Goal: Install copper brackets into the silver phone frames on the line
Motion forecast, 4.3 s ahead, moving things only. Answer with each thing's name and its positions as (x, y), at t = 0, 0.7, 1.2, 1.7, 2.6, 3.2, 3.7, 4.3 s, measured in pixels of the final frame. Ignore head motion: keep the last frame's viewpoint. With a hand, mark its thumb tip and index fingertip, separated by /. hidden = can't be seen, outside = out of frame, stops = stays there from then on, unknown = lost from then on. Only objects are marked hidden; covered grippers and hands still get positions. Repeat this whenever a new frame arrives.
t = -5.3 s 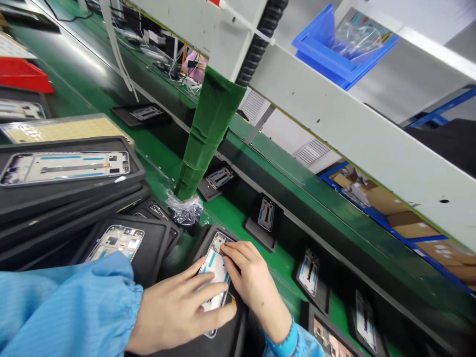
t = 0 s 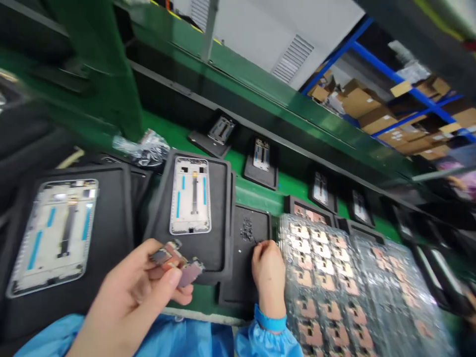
black foam tray: (190, 216) (190, 216) (190, 216) (190, 216) (182, 222) (189, 220) (191, 227) (189, 225)
silver phone frame: (190, 194) (190, 194) (190, 194) (190, 194) (191, 194) (205, 207) (206, 211) (207, 214)
copper bracket: hidden (194, 260) (198, 266) (196, 272) (287, 229) (233, 171) (208, 177) (200, 184)
right hand: (261, 242)/(258, 248) (210, 270)/(204, 280) (206, 272)/(204, 282) (206, 282)/(200, 291) (321, 280)/(296, 242) (212, 179)/(214, 161) (186, 183)/(179, 174) (174, 189)/(169, 184)

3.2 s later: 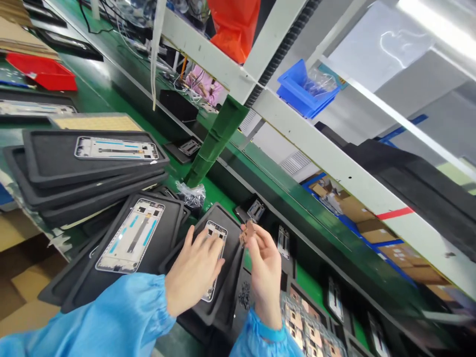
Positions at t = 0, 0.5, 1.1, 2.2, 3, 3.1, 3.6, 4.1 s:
silver phone frame: (212, 258) (213, 262) (212, 265) (198, 261) (198, 261) (198, 261) hidden hidden
copper bracket: (247, 234) (224, 231) (215, 235) (218, 238) (218, 238) (218, 238) hidden hidden
black foam tray: (252, 211) (252, 211) (252, 211) (263, 223) (299, 251) (293, 253) (201, 265) (212, 261)
silver phone frame: (256, 209) (256, 209) (256, 209) (268, 220) (309, 246) (306, 248) (207, 256) (214, 254)
left hand: (218, 255)/(221, 245) (218, 268)/(224, 248) (199, 276)/(225, 261) (180, 242)/(173, 251) unknown
right hand: (250, 236)/(249, 225) (224, 232)/(221, 224) (211, 233)/(208, 228) (266, 235)/(269, 232) (297, 284)/(292, 284) (294, 302)/(288, 305) (206, 323)/(204, 327) outside

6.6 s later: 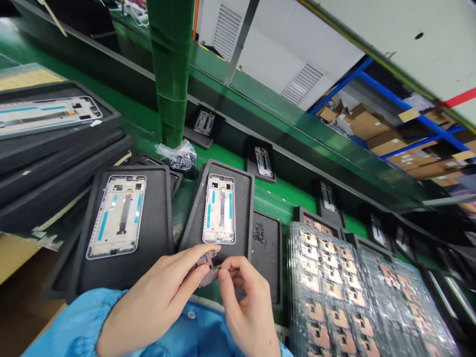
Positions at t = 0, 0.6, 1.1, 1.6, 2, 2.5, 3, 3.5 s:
copper bracket: (208, 268) (204, 275) (273, 270) (261, 166) (217, 185) stops
left hand: (203, 265)/(217, 247) (208, 261)/(218, 251) (260, 254)/(269, 270) (228, 204)/(231, 191) (209, 238)/(235, 223) (211, 233)/(236, 222) (208, 238)/(242, 216) (212, 235)/(242, 213)
right hand: (223, 267)/(218, 277) (219, 272)/(220, 291) (253, 271)/(266, 256) (257, 180)/(257, 166) (225, 189)/(215, 185) stops

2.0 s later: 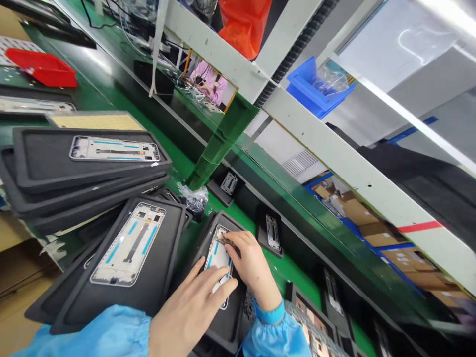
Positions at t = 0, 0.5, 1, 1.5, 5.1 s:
left hand: (208, 292)/(234, 282) (212, 288)/(236, 282) (206, 292)/(243, 277) (212, 290)/(243, 275) (248, 217)/(243, 216)

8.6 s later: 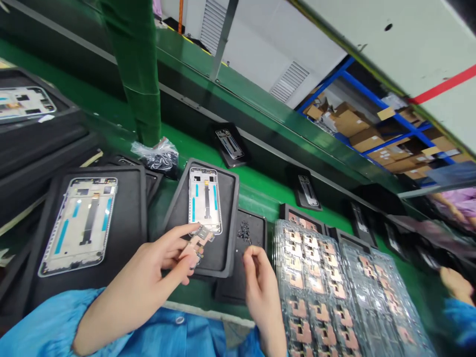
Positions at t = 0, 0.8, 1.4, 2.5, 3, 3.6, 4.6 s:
black foam tray: (203, 218) (203, 218) (203, 218) (203, 218) (203, 218) (206, 227) (194, 217)
copper bracket: (197, 244) (215, 247) (210, 250) (216, 247) (231, 189) (259, 147) (196, 174)
left hand: (196, 250)/(201, 226) (205, 252)/(217, 231) (206, 251)/(219, 233) (192, 269)/(211, 245) (221, 182)/(224, 191) (209, 192)/(212, 179) (211, 230)/(234, 210)
right hand: (246, 253)/(240, 258) (218, 262)/(223, 263) (212, 264)/(229, 271) (220, 252)/(229, 259) (235, 207)/(229, 203) (258, 156)/(256, 146) (203, 176)/(192, 176)

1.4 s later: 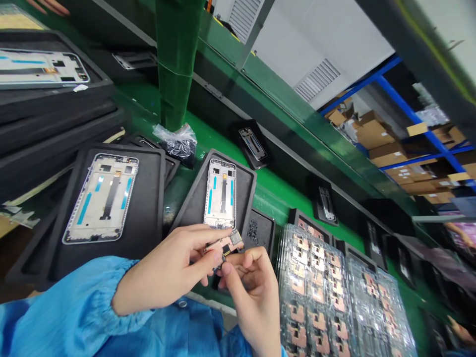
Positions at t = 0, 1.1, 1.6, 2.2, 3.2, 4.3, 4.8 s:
black foam tray: (217, 203) (217, 203) (217, 203) (221, 222) (213, 211) (228, 137) hidden
silver phone frame: (221, 193) (221, 193) (221, 193) (223, 199) (220, 196) (240, 129) hidden
copper bracket: (227, 247) (237, 247) (266, 191) (292, 149) (217, 167) hidden hidden
left hand: (225, 249)/(238, 231) (212, 265)/(233, 244) (258, 182)/(253, 191) (230, 188)/(234, 175) (230, 227)/(257, 211) (215, 122)/(209, 124) unknown
right hand: (229, 261)/(243, 271) (242, 252)/(249, 261) (268, 210)/(266, 206) (290, 158)/(288, 148) (225, 171)/(214, 169) (331, 303)/(323, 284) (308, 336)/(304, 322)

